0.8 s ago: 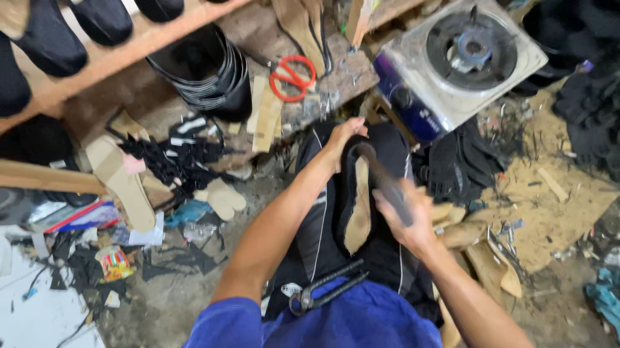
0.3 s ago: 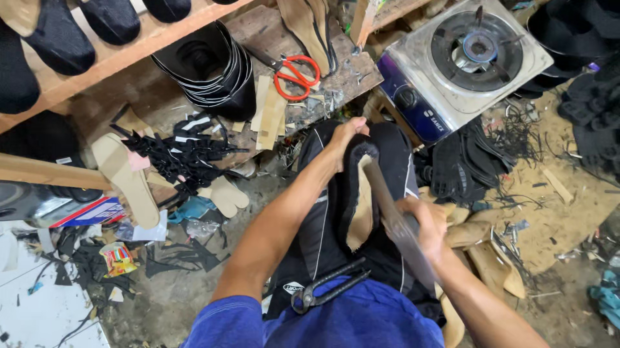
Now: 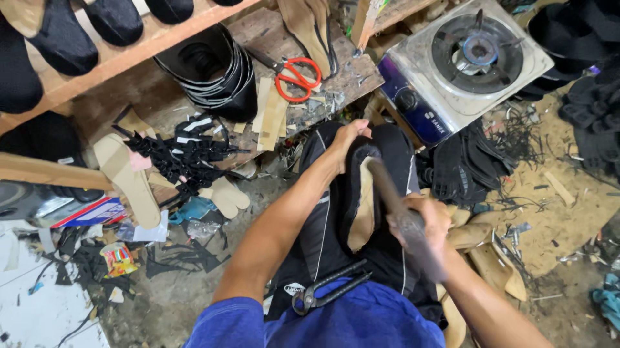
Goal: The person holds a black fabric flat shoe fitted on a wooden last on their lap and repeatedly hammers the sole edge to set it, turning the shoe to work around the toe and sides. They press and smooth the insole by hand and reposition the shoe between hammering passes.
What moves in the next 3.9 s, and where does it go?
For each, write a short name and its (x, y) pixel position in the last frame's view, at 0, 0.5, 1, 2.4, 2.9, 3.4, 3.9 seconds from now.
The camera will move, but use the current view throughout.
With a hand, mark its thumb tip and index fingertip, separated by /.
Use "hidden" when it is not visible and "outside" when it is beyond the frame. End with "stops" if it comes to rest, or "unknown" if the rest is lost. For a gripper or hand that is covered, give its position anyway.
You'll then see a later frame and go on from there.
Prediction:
black flat shoe on wooden last: (361, 198) (359, 196) (372, 170) (310, 139) (319, 128) (339, 174) (345, 164)
metal hammer with dark handle: (403, 218) (392, 180) (402, 298) (435, 284) stops
metal cobbler's pincers: (327, 289) (327, 289) (327, 289) (327, 301) (336, 259) (335, 283) (335, 283)
left hand: (368, 118)/(370, 132) (364, 111)/(368, 128) (387, 193)/(369, 119) (278, 115)/(281, 103) (319, 118)/(316, 110) (306, 151)/(343, 149) (375, 209)/(341, 165)
right hand: (389, 212)/(404, 201) (376, 192)/(383, 186) (424, 274)/(428, 273) (330, 290)/(330, 272) (332, 271)/(337, 264) (390, 220)/(352, 222) (354, 235)/(372, 200)

